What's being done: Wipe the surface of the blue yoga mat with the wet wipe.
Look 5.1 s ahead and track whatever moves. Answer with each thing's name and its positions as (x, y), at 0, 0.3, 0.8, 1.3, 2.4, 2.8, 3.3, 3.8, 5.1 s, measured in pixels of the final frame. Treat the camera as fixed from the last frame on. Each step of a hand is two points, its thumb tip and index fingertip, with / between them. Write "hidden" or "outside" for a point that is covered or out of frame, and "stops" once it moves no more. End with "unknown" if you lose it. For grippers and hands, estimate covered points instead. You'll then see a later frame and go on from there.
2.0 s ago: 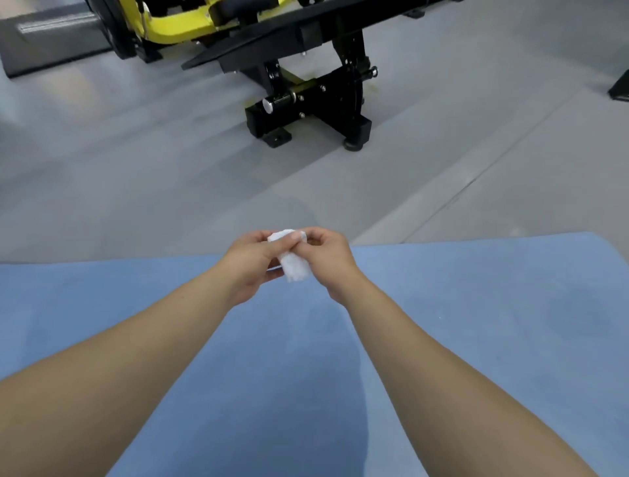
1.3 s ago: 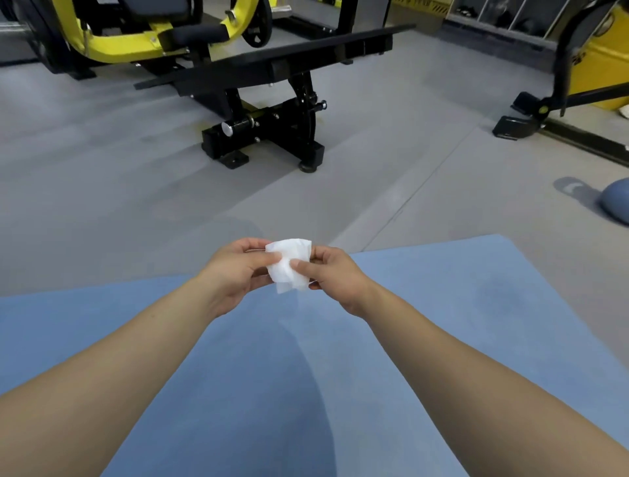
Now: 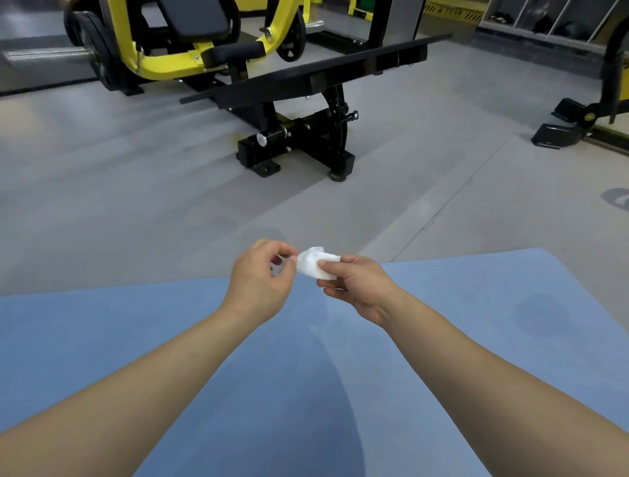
white wet wipe: (316, 263) (310, 262) (303, 285) (337, 349) (371, 323) (287, 315) (373, 313) (335, 323) (286, 347)
left hand: (291, 256)/(295, 254) (302, 265)/(305, 254) (292, 289)/(289, 287) (275, 345)/(269, 315) (270, 324)/(264, 299) (271, 325)/(264, 299) (271, 325)/(264, 300) stops
right hand: (319, 264)/(315, 264) (313, 265)/(303, 263) (303, 287)/(304, 287) (338, 352)/(340, 352) (379, 332)/(378, 332) (295, 327)/(294, 322) (382, 326)/(380, 323) (343, 333)/(341, 329) (294, 356)/(293, 352)

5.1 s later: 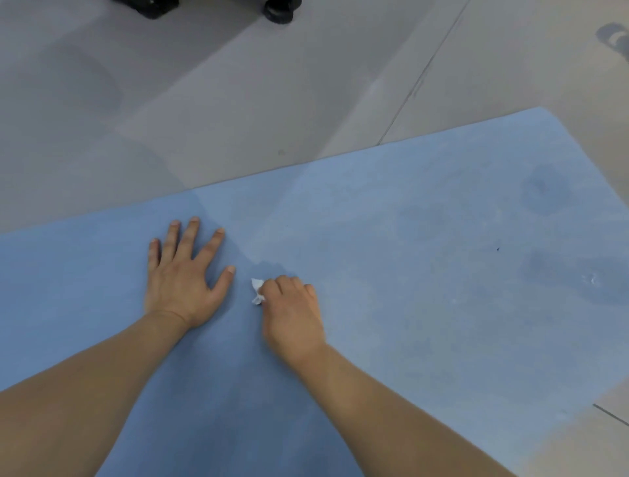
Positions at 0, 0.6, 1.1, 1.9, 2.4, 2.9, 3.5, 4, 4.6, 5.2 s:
white wet wipe: (258, 291) (353, 263) (381, 275) (407, 301) (269, 380) (432, 324) (407, 348) (326, 399) (391, 272) (262, 220)
left hand: (228, 266)/(215, 231) (237, 276)/(217, 227) (247, 300)/(266, 269) (268, 314)/(266, 266) (267, 311)/(267, 267) (262, 315)/(282, 277) (269, 313)/(290, 274) (268, 312)/(289, 277) (242, 262)/(219, 218) (212, 252)/(196, 214)
right hand: (272, 301)/(269, 296) (362, 276)/(360, 273) (396, 291)/(391, 285) (422, 315)/(414, 308) (287, 402)/(282, 394) (446, 344)/(441, 336) (423, 369)/(414, 357) (345, 424)/(340, 416) (401, 277)/(400, 278) (267, 225)/(265, 224)

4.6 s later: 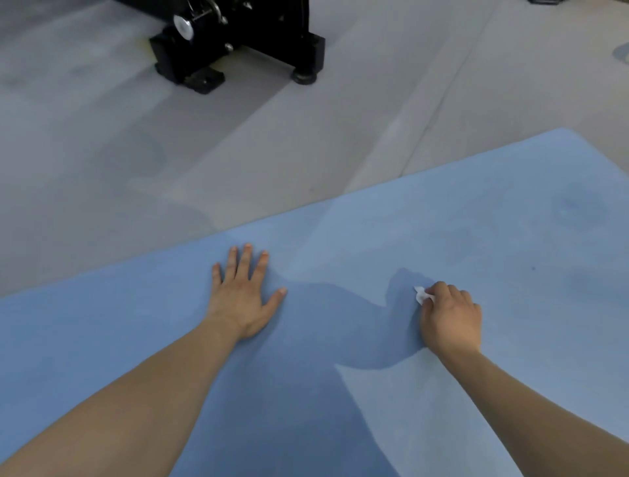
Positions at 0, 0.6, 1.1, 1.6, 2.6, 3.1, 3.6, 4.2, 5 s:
white wet wipe: (423, 295) (298, 251) (330, 220) (248, 231) (359, 200) (306, 222) (388, 209) (409, 228) (436, 252)
left hand: (283, 289)/(261, 250) (256, 281)/(241, 248) (258, 281)/(235, 245) (257, 280)/(235, 244) (256, 282)/(236, 248) (256, 283)/(235, 247) (257, 282)/(236, 247) (257, 275)/(235, 240) (277, 300)/(273, 280)
right hand: (434, 300)/(433, 301) (303, 255)/(302, 254) (344, 225)/(343, 223) (262, 241)/(259, 236) (374, 208)/(371, 204) (314, 228)/(313, 228) (395, 216)/(394, 212) (423, 233)/(417, 231) (453, 261)/(442, 256)

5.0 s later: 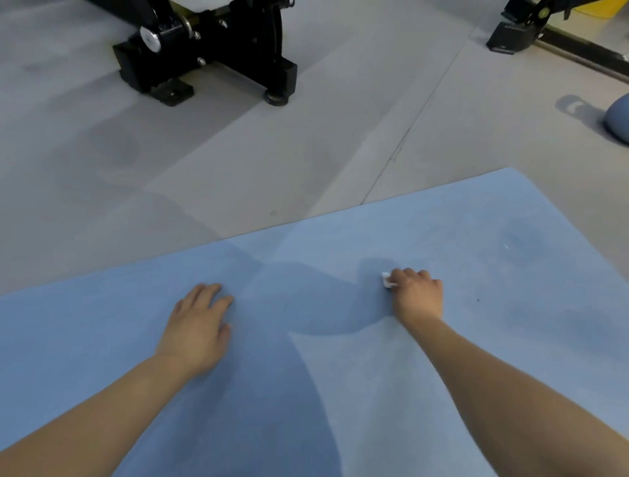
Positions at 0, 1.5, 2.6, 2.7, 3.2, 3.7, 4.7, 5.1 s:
white wet wipe: (388, 280) (417, 361) (358, 434) (321, 468) (460, 407) (421, 447) (517, 427) outside
left hand: (224, 328)/(224, 305) (275, 379)/(293, 346) (327, 431)/(326, 380) (331, 431)/(340, 373) (325, 430)/(364, 367) (373, 435)/(379, 385) (374, 450)/(398, 389) (410, 467)/(400, 395)
right hand: (404, 290)/(394, 285) (429, 375)/(420, 366) (366, 462)/(361, 443) outside (474, 432)/(466, 419) (438, 470)/(428, 460) (535, 450)/(526, 435) outside

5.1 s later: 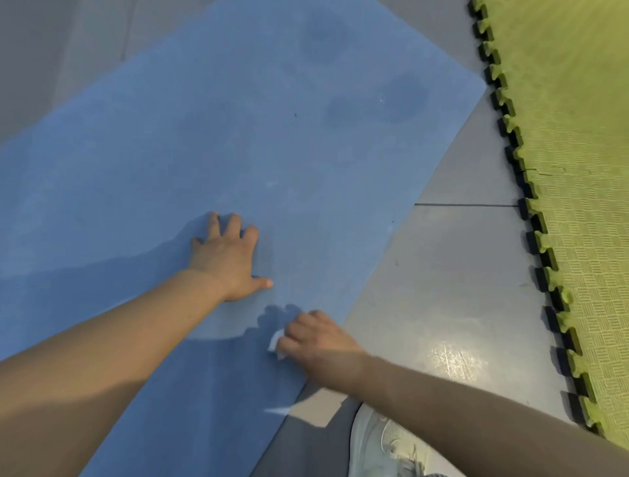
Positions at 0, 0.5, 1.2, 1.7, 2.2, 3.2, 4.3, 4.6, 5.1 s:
white wet wipe: (276, 343) (344, 246) (392, 213) (330, 290) (367, 215) outside outside (178, 124) (287, 105)
left hand: (273, 283)/(249, 236) (273, 280)/(295, 226) (299, 284)/(319, 211) (298, 283)/(318, 217) (323, 241)/(320, 210) outside outside/(0, 69) (184, 126)/(178, 133) (283, 87)/(285, 116)
right hand: (299, 349)/(289, 350) (358, 261)/(351, 254) (405, 226)/(398, 220) (348, 295)/(338, 296) (367, 221)/(370, 217) unknown

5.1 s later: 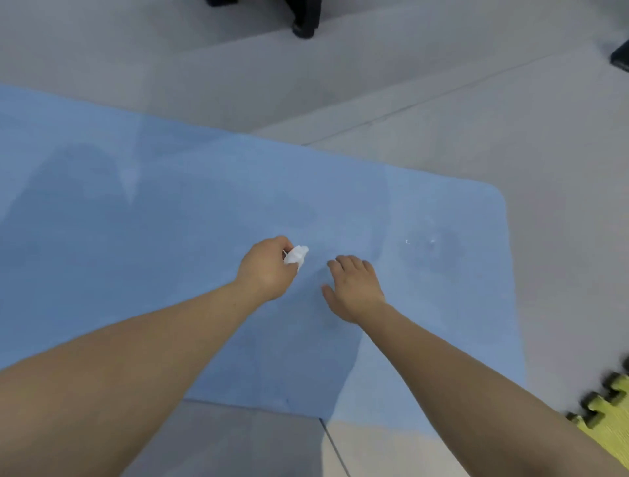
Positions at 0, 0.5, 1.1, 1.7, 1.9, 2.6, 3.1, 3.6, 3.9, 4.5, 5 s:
white wet wipe: (296, 257) (310, 249) (317, 226) (328, 233) (311, 211) (305, 187) (330, 206) (297, 178) (297, 178) (294, 148) (303, 152)
left hand: (303, 247)/(289, 260) (318, 242)/(305, 250) (311, 229)/(308, 232) (325, 234)/(313, 236) (302, 216)/(302, 218) (295, 191)/(293, 192) (323, 207)/(321, 211) (289, 181)/(290, 183) (293, 178)/(292, 182) (293, 156)/(295, 156) (283, 165)/(296, 159)
right hand: (325, 283)/(332, 263) (352, 285)/(363, 269) (348, 285)/(376, 260) (344, 294)/(377, 262) (344, 293)/(376, 262) (344, 291)/(375, 262) (348, 287)/(375, 262) (338, 218)/(365, 201) (334, 204)/(363, 184) stops

